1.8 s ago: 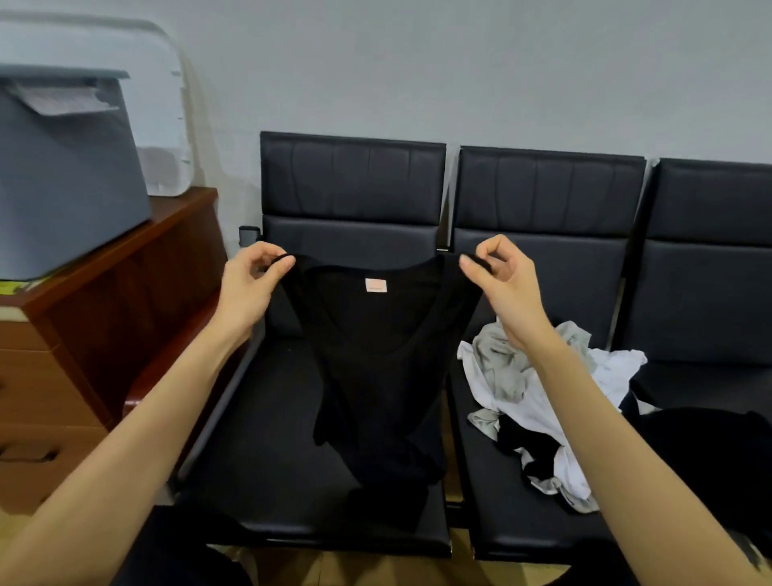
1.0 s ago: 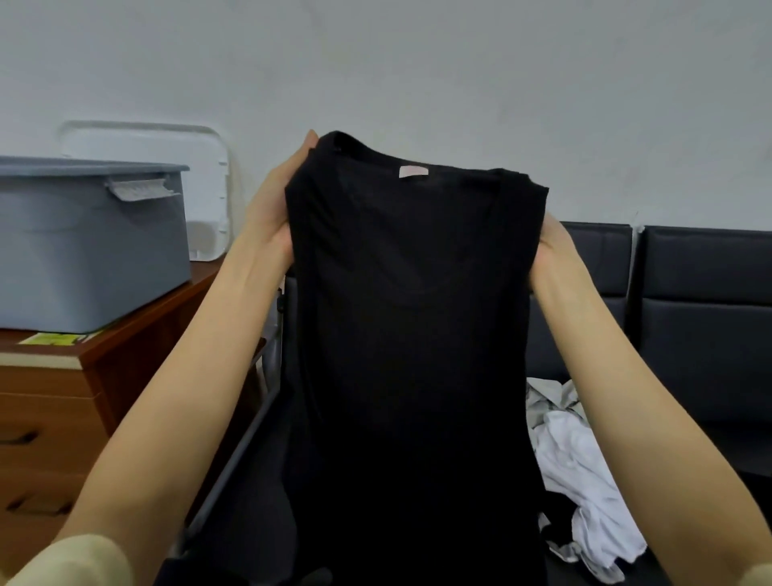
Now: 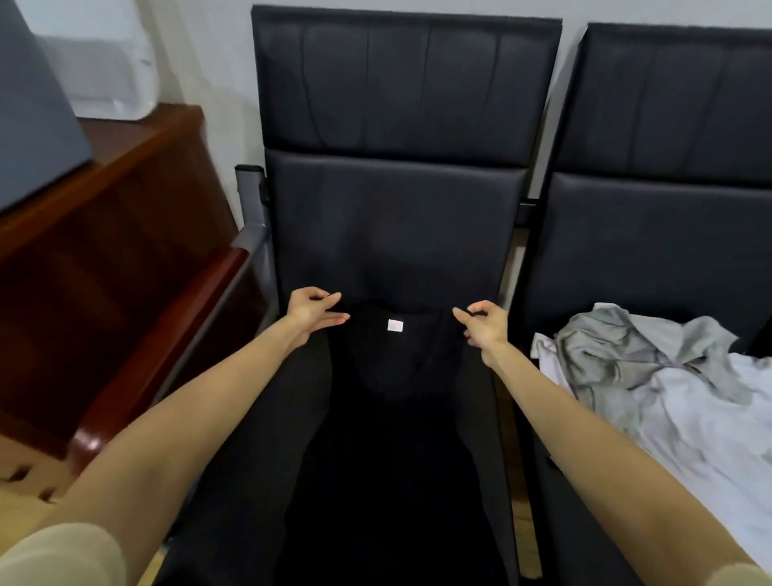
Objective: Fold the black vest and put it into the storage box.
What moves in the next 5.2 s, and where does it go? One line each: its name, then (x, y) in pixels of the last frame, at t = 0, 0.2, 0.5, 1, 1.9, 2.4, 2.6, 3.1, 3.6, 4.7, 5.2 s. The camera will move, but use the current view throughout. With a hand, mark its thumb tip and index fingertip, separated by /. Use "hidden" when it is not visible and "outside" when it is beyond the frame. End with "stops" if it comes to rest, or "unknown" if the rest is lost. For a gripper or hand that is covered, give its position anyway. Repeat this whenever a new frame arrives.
black vest: (392, 459) (396, 441) (390, 439) (387, 475) (403, 500) (383, 494) (382, 494) (380, 495) (382, 507) (373, 500) (376, 499)
left hand: (338, 297)/(330, 297) (344, 283)/(337, 284) (351, 283)/(345, 284) (347, 388)/(348, 381) (321, 422)/(325, 413) (254, 407)/(251, 401) (251, 394)/(252, 383) (263, 416)/(239, 404) (263, 567)/(241, 576) outside (211, 537)/(209, 512)
right hand: (457, 312)/(472, 312) (461, 299)/(471, 298) (444, 300)/(453, 300) (459, 384)/(460, 392) (461, 427)/(479, 407) (493, 426)/(507, 426) (497, 410)/(506, 409) (496, 435)/(515, 430) outside outside/(434, 521) (423, 546)/(438, 505)

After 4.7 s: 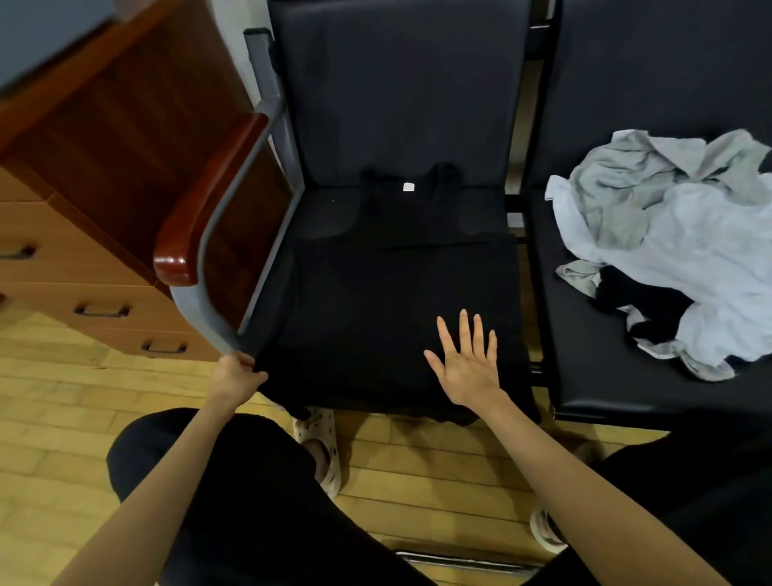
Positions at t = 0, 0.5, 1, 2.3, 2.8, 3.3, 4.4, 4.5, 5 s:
black vest: (396, 308) (399, 313) (401, 305) (397, 292) (394, 324) (392, 325) (381, 313) (385, 299) (394, 272)
left hand: (265, 376)/(255, 367) (270, 330)/(266, 316) (338, 209)/(335, 200) (344, 171)/(339, 170) (337, 314)/(336, 310) (281, 375)/(268, 383) (258, 298)/(266, 327) (257, 283)/(269, 290) (275, 242)/(274, 235)
right hand: (430, 348)/(446, 313) (438, 333)/(451, 307) (451, 213)/(454, 190) (454, 174)/(457, 169) (442, 317)/(447, 314) (524, 422)/(536, 414) (554, 295)/(558, 294) (553, 271)/(553, 266) (516, 233)/(511, 223)

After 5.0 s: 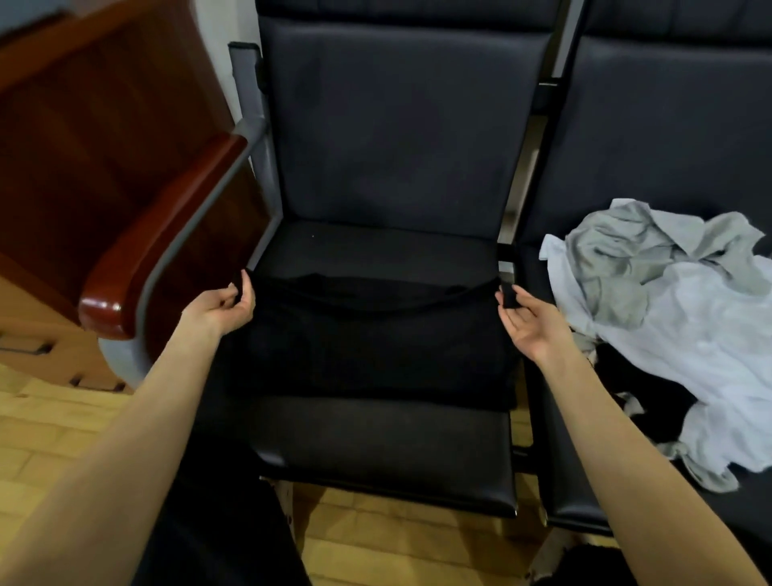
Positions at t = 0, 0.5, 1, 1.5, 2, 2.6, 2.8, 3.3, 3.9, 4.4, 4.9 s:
black vest: (376, 341) (385, 335) (376, 327) (382, 334) (371, 349) (342, 346) (338, 344) (351, 348) (370, 402) (350, 379) (347, 386)
left hand: (239, 289)/(239, 279) (261, 287)/(248, 280) (428, 363)/(432, 348) (494, 391)/(494, 381) (433, 396)/(432, 394) (356, 391)/(343, 378) (403, 405)/(400, 389) (393, 412)/(390, 413) (312, 428)/(322, 437) (282, 367)/(280, 367) (310, 382)/(276, 388)
right hand: (513, 302)/(507, 288) (489, 316)/(518, 286) (491, 307)/(496, 288) (492, 307)/(501, 309) (480, 296)/(474, 288) (394, 304)/(398, 281) (426, 324)/(411, 314) (452, 382)/(424, 339) (441, 375)/(447, 378) (376, 313)/(389, 309) (384, 346)/(409, 337)

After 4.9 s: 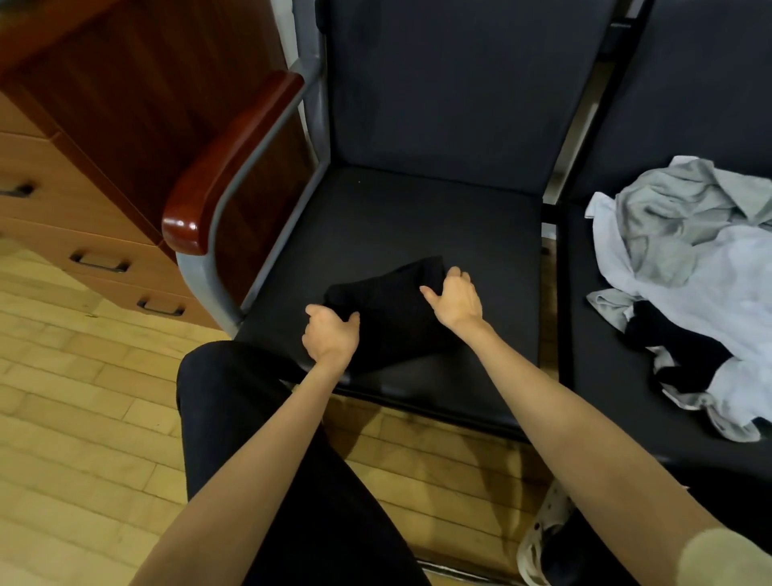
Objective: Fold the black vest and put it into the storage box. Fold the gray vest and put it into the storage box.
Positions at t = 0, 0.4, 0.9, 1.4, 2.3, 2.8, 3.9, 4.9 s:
black vest: (388, 317) (408, 309) (400, 266) (231, 14) hidden outside outside hidden
left hand: (355, 310)/(324, 313) (361, 285)/(345, 280) (352, 243)/(340, 237) (145, 26)/(140, 69) unknown
right hand: (424, 285)/(448, 279) (440, 277)/(457, 274) (433, 237)/(449, 234) outside unknown

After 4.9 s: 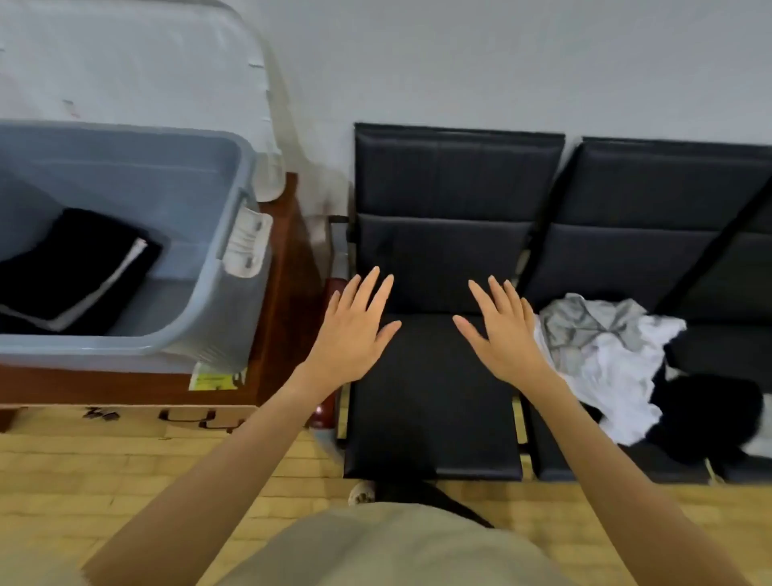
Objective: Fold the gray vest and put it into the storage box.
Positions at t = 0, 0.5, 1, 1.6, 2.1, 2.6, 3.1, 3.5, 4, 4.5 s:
gray vest: (589, 326) (589, 326) (589, 326) (589, 326) (581, 344) (530, 382) (530, 406) (520, 412) (515, 400) (510, 408)
left hand: (397, 318)/(388, 272) (499, 345)/(492, 306) (600, 361)/(584, 332) (574, 371)/(561, 348) (568, 361)/(573, 357) (556, 411)/(572, 421) (522, 439)/(516, 436) (467, 426)/(479, 431) (434, 407)/(435, 398) (441, 389)/(447, 378)
right hand: (459, 315)/(473, 280) (569, 388)/(576, 359) (646, 377)/(647, 355) (591, 372)/(601, 358) (595, 374)/(619, 349) (577, 414)/(579, 408) (633, 426)/(618, 420) (640, 400)/(618, 388) (617, 394)/(600, 386) (573, 415)/(552, 412)

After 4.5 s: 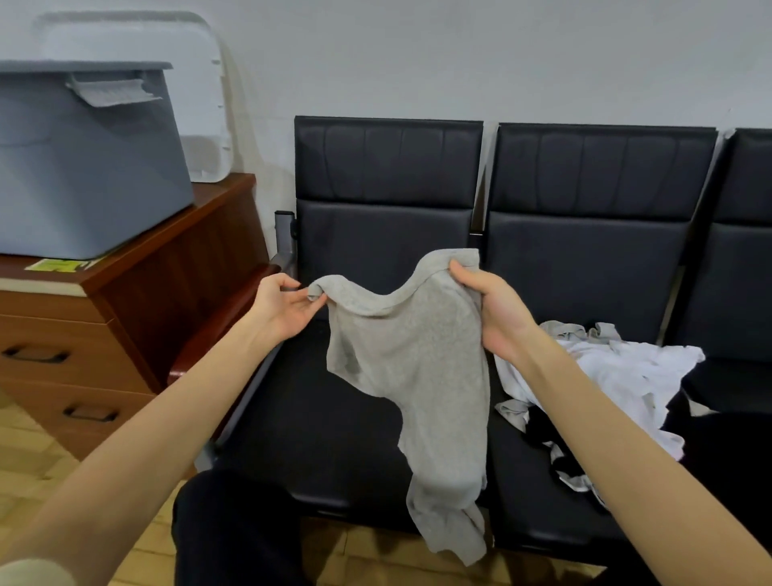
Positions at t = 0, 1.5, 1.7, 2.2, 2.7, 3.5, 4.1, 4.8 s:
gray vest: (428, 375) (407, 403) (411, 402) (379, 382) (388, 392) (384, 354) (374, 339) (392, 375)
left hand: (307, 286)/(322, 283) (347, 284)/(353, 283) (352, 268)/(357, 272) (340, 214)/(344, 209) (299, 230)/(303, 227) (247, 147)/(253, 144) (256, 78)/(262, 77) (347, 255)/(346, 257)
right hand: (447, 266)/(424, 275) (407, 316)/(392, 323) (403, 310)/(404, 317) (426, 356)/(430, 355) (449, 309)/(435, 338) (507, 158)/(489, 135) (531, 91)/(525, 81) (438, 262)/(442, 260)

